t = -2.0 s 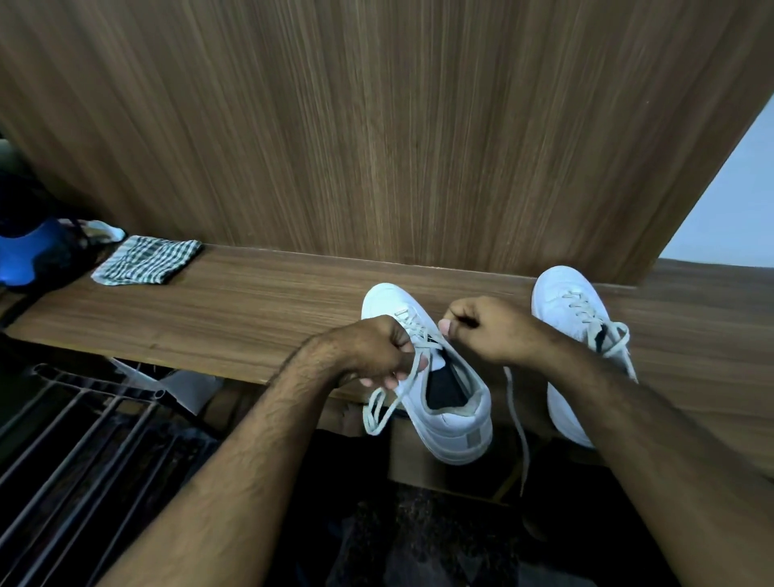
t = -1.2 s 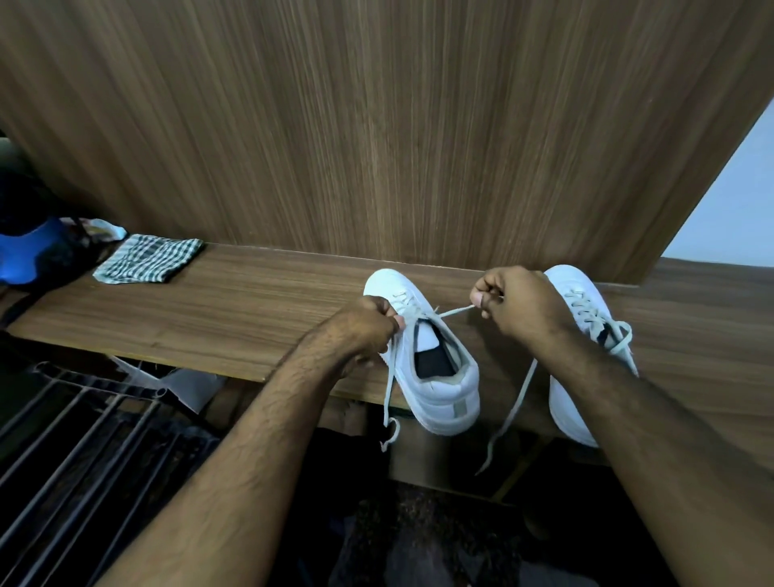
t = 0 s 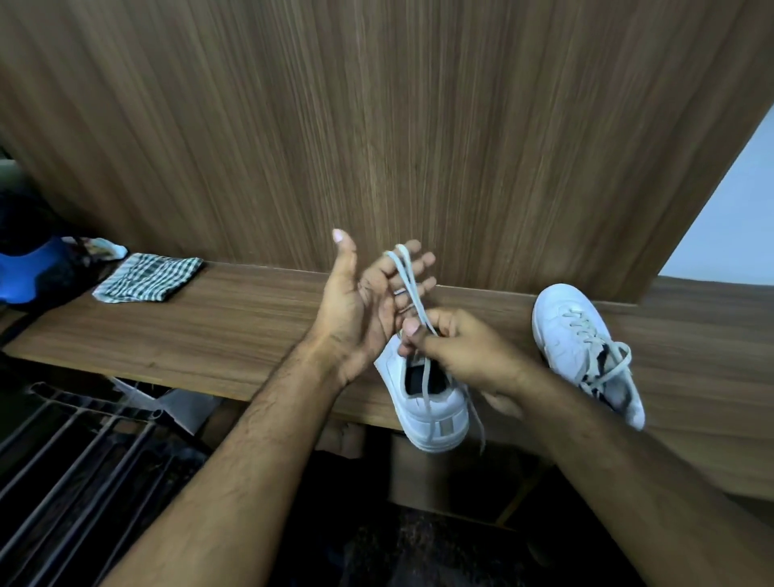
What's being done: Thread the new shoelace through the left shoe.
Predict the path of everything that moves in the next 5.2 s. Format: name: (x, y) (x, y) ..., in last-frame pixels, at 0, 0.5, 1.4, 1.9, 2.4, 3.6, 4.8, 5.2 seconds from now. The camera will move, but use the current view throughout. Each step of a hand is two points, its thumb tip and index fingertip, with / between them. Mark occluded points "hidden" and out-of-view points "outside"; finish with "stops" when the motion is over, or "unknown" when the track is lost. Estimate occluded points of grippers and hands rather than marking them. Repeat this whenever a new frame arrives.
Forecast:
white sneaker: (421, 385) (421, 385) (421, 385) (412, 370) (412, 370) (419, 371) stops
white shoelace: (414, 294) (427, 320) (408, 318) (410, 356) (403, 343) (422, 358) stops
left hand: (343, 234)/(423, 254) (417, 261)/(412, 322) (407, 311)/(407, 311) (401, 355)/(407, 361) (403, 364)/(398, 363) (416, 333)/(398, 345) (425, 361)/(399, 334) (429, 362)/(401, 332)
right hand: (400, 322)/(403, 349) (476, 308)/(476, 324) (420, 318)/(434, 335) (414, 377)/(424, 373) (422, 371)/(418, 368) (423, 345)/(437, 343) (429, 359)/(430, 338) (427, 340)/(429, 337)

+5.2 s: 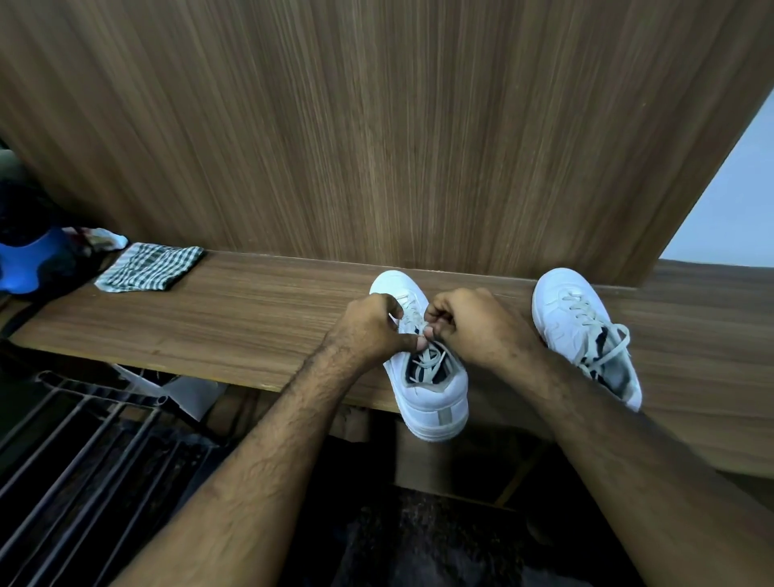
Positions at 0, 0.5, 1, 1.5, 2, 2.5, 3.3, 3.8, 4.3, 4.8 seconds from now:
white sneaker: (421, 357) (433, 353) (498, 356) (521, 379) (499, 335) (499, 335) (515, 345) (515, 350) (505, 355) (347, 258)
white sneaker: (587, 339) (587, 339) (600, 360) (610, 361) (626, 367) (619, 374) (618, 383) (621, 387) (620, 388) (428, 255)
white shoelace: (423, 341) (525, 346) (525, 346) (525, 346) (525, 346) (525, 346) (525, 346) (525, 346) (520, 350) (339, 247)
left hand: (428, 346)/(400, 317) (425, 365)/(423, 298) (490, 357)/(494, 295) (526, 332)/(541, 307) (586, 325)/(582, 337) (611, 348)/(589, 353) (564, 442)/(537, 365) (540, 436)/(520, 380) (503, 428)/(512, 401) (362, 385)/(362, 342)
right hand: (426, 324)/(428, 322) (503, 318)/(516, 304) (606, 310)/(600, 307) (589, 326)/(600, 342) (608, 325)/(628, 337) (611, 345)/(620, 341) (586, 378)/(604, 356) (584, 419)/(588, 367) (598, 418)/(586, 388) (457, 345)/(438, 331)

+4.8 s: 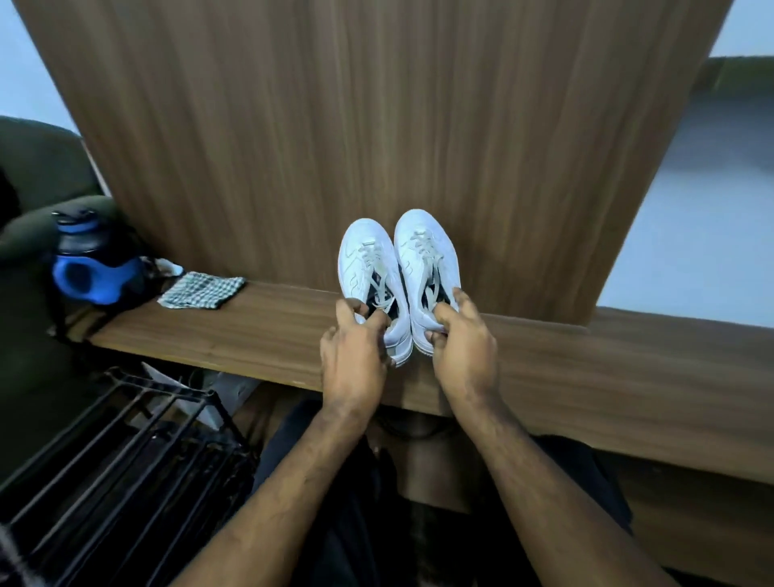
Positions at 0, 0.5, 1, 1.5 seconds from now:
white sneaker: (374, 284) (178, 294) (42, 417) (63, 477)
white sneaker: (427, 276) (225, 269) (99, 366) (104, 429)
white shoelace: (375, 274) (157, 281) (6, 400) (25, 459)
left hand: (380, 365)/(383, 334) (212, 368)/(193, 336) (93, 468)/(74, 448) (105, 512)/(85, 489)
right hand: (444, 343)/(431, 332) (271, 326)/(263, 321) (156, 411)/(146, 405) (155, 447)/(140, 449)

